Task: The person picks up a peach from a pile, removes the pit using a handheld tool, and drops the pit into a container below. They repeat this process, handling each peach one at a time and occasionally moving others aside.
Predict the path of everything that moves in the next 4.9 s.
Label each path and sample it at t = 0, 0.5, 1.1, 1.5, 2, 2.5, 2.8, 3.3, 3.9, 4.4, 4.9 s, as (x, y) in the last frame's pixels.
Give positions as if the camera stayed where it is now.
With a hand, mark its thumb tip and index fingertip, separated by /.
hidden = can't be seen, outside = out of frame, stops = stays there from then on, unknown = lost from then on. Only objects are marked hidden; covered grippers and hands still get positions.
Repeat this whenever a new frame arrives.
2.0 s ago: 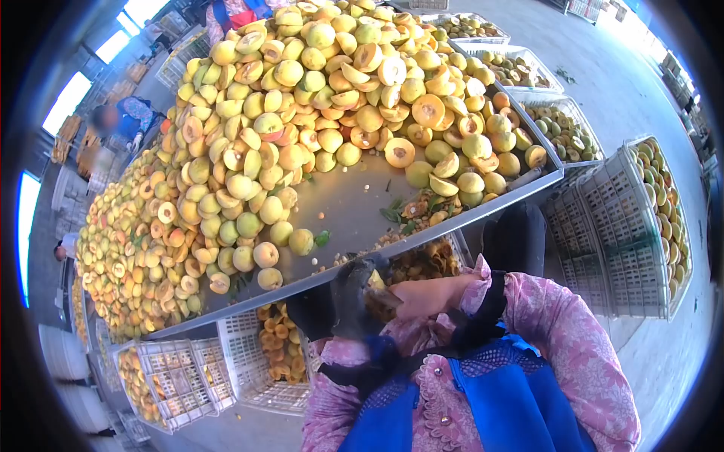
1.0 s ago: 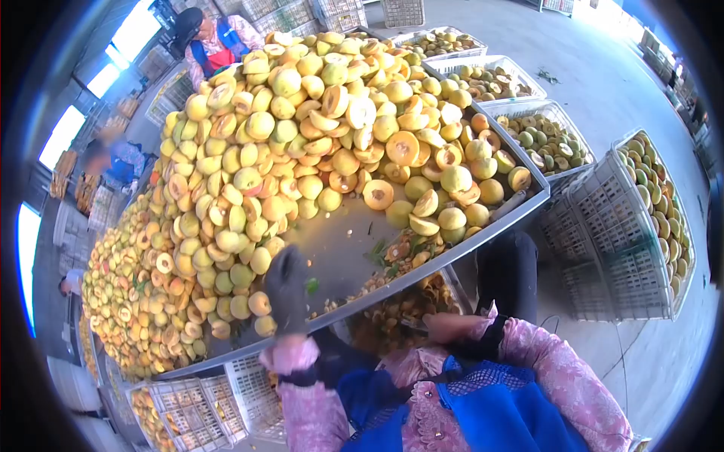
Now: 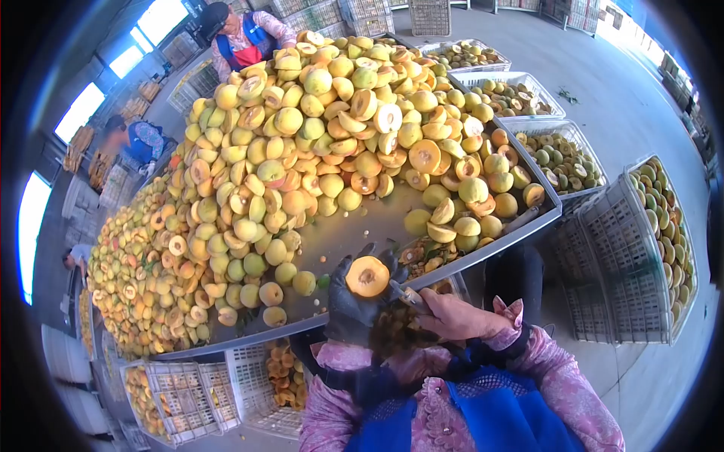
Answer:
metal pitting tool: (409, 297) (396, 302) (398, 318) (391, 327) (388, 334) (423, 323) (426, 324) (434, 325) (408, 308) (404, 306) (401, 312)
orange peach half: (366, 276) (378, 297) (387, 305) (383, 309) (297, 337) hidden hidden hidden hidden hidden hidden
yellow peach half: (441, 233) (441, 233) (441, 233) (441, 233) (441, 233) (441, 233) (449, 234) (403, 254) (387, 297) (393, 299) (392, 300)
left hand: (353, 260)/(374, 248) (363, 287)/(378, 270) (389, 305)/(387, 287) (361, 298)/(379, 287) (306, 324)/(290, 317) (374, 240)/(381, 253) (450, 224)/(433, 226) (406, 250)/(406, 237) (365, 285)/(383, 272) (395, 300)/(387, 281) (395, 300)/(388, 282)
right hand: (419, 323)/(424, 306) (405, 326)/(412, 309) (411, 335)/(413, 322) (403, 351)/(407, 348) (406, 361)/(399, 356) (437, 334)/(433, 327) (447, 327)/(446, 320) (449, 338)/(451, 331) (413, 329)/(424, 314) (417, 327)/(421, 314) (414, 332)/(415, 318)

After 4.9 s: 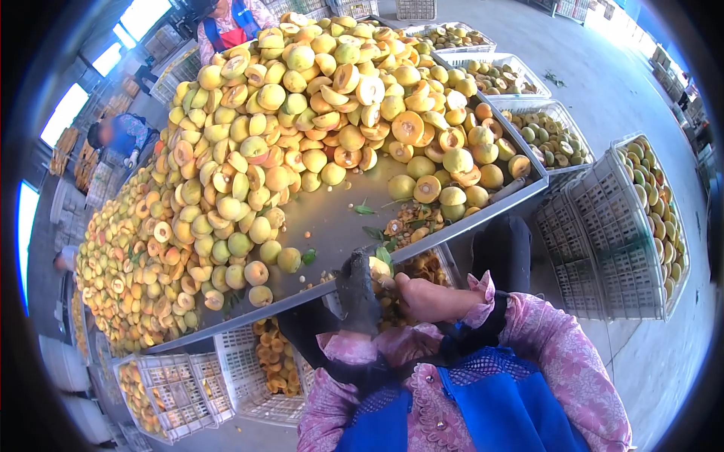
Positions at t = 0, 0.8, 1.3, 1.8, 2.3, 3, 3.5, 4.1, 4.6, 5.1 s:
metal pitting tool: (388, 284) (377, 300) (397, 303) (421, 293) (410, 269) (386, 275) (381, 277) (376, 287) (371, 292) (381, 292)
yellow peach half: (379, 270) (364, 275) hidden hidden hidden hidden hidden hidden hidden hidden
yellow peach half: (427, 189) (427, 189) (427, 189) (435, 184) (369, 233) (367, 270) (369, 269) (366, 271) (362, 270) (284, 306)
left hand: (382, 270)/(374, 252) (341, 265)/(362, 257) (274, 282)/(265, 272) (431, 192)/(443, 180) (369, 225)/(379, 217) (366, 262)/(368, 247) (353, 259)/(359, 245) (359, 263)/(360, 248) (340, 261)/(354, 246) (289, 295)/(274, 280)
right hand: (402, 303)/(403, 289) (392, 327)/(387, 322) (415, 319)/(415, 309) (433, 304)/(437, 298) (415, 290)/(419, 278) (395, 299)/(402, 283) (392, 301)/(396, 285) (387, 307)/(388, 294) (383, 314)/(385, 310) (396, 316)/(384, 312)

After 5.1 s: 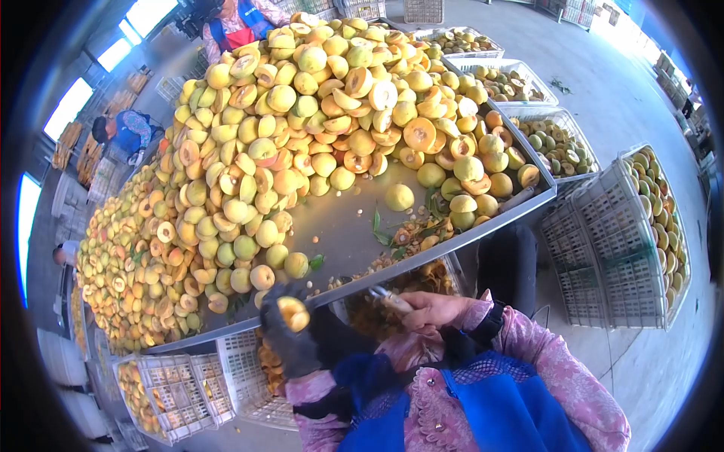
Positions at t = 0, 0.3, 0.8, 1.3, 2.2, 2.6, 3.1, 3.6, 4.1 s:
metal pitting tool: (391, 301) (408, 307) (423, 298) (422, 288) (403, 290) (401, 298) (397, 306) (414, 315) (411, 303)
yellow-green peach half: (398, 197) (398, 197) (405, 193) (365, 248) (389, 279) (388, 281) (384, 280) hidden hidden
yellow-green peach half: (296, 264) (296, 264) (296, 264) (296, 264) (296, 264) (296, 264) (296, 264) (296, 264) (311, 263)
left hand: (299, 303)/(284, 287) (236, 320)/(220, 318) (410, 200)/(417, 179) (368, 234)/(378, 222) (396, 276)/(391, 267) (388, 279)/(389, 270) (371, 281)/(381, 273) (263, 307)/(251, 302) (298, 258)/(307, 240)
right hand: (406, 324)/(394, 320) (416, 322)/(419, 309) (432, 312)/(431, 304) (433, 308)/(433, 296) (415, 307)/(419, 292) (416, 315)/(410, 303) (416, 333)/(409, 326) (422, 330)/(419, 311) (420, 318)/(419, 307)

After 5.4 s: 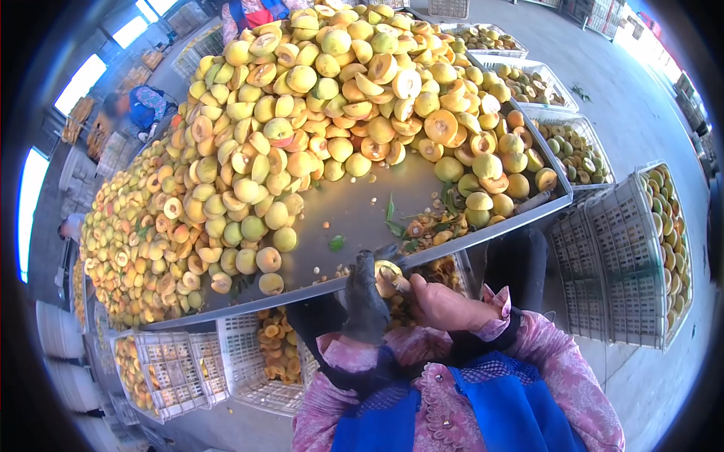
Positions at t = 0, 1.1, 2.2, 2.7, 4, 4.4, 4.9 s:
metal pitting tool: (400, 284) (397, 297) (401, 315) hidden (387, 255) (386, 271) (392, 282)
yellow-green peach half: (386, 278) (390, 284) (320, 307) hidden hidden hidden hidden
left hand: (384, 270)/(381, 256) (375, 265)/(387, 271) (338, 297)/(317, 282) (241, 198)/(220, 191) (384, 277)/(375, 249) (369, 268)/(374, 251) (361, 268)/(378, 254)
right hand: (413, 305)/(417, 290) (414, 321)/(410, 300) (415, 338)/(409, 332) (431, 325)/(424, 307) (387, 282)/(393, 256) (390, 296)/(397, 278) (404, 302)/(413, 288)

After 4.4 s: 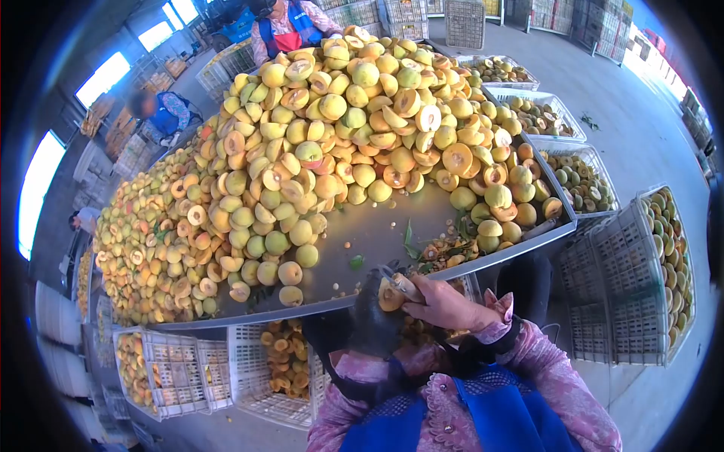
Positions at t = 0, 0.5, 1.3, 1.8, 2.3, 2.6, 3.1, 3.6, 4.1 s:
metal pitting tool: (405, 286) (409, 297) (409, 309) (421, 312) (423, 322) (433, 321) (408, 299) (411, 298) (413, 311)
yellow peach half: (300, 232) (300, 232) (300, 232) (300, 232) (300, 232) (304, 228) (367, 283) (399, 291) (404, 298)
left hand: (389, 283)/(393, 269) (382, 283)/(397, 271) (396, 283)/(402, 274) (371, 288)/(378, 280) (284, 262)/(273, 254) (313, 229)/(301, 215) (358, 269)/(375, 256) (396, 286)/(398, 266) (406, 301)/(400, 282)
right hand: (407, 309)/(414, 293) (419, 316)/(427, 304) (417, 324)/(417, 316) (432, 337)/(433, 334) (438, 332)/(439, 323) (448, 329)/(450, 321) (418, 321)/(423, 305) (420, 319)/(425, 303) (424, 329)/(424, 316)

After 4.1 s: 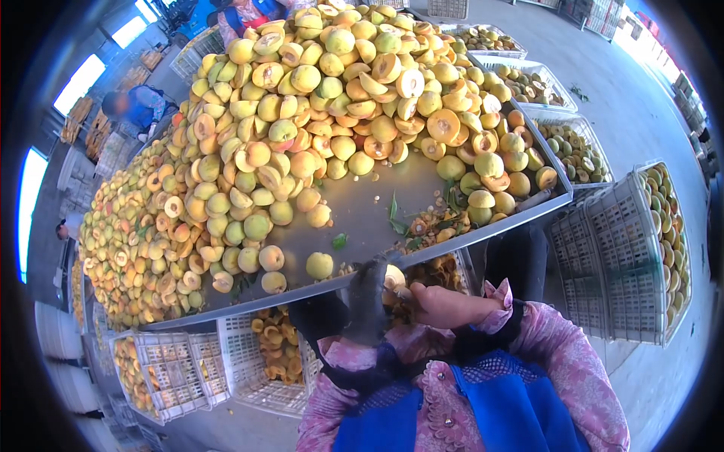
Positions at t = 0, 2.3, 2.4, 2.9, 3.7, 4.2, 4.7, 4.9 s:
yellow-green peach half: (319, 266) (336, 261) (350, 269) (371, 277) (375, 282) (381, 284) stops
left hand: (394, 282)/(387, 262) (353, 265)/(347, 243) (374, 276)/(360, 247) (382, 277)/(375, 257) (355, 264)/(380, 251) (374, 275)/(382, 259) (378, 277)/(382, 263) (377, 283)/(382, 267)

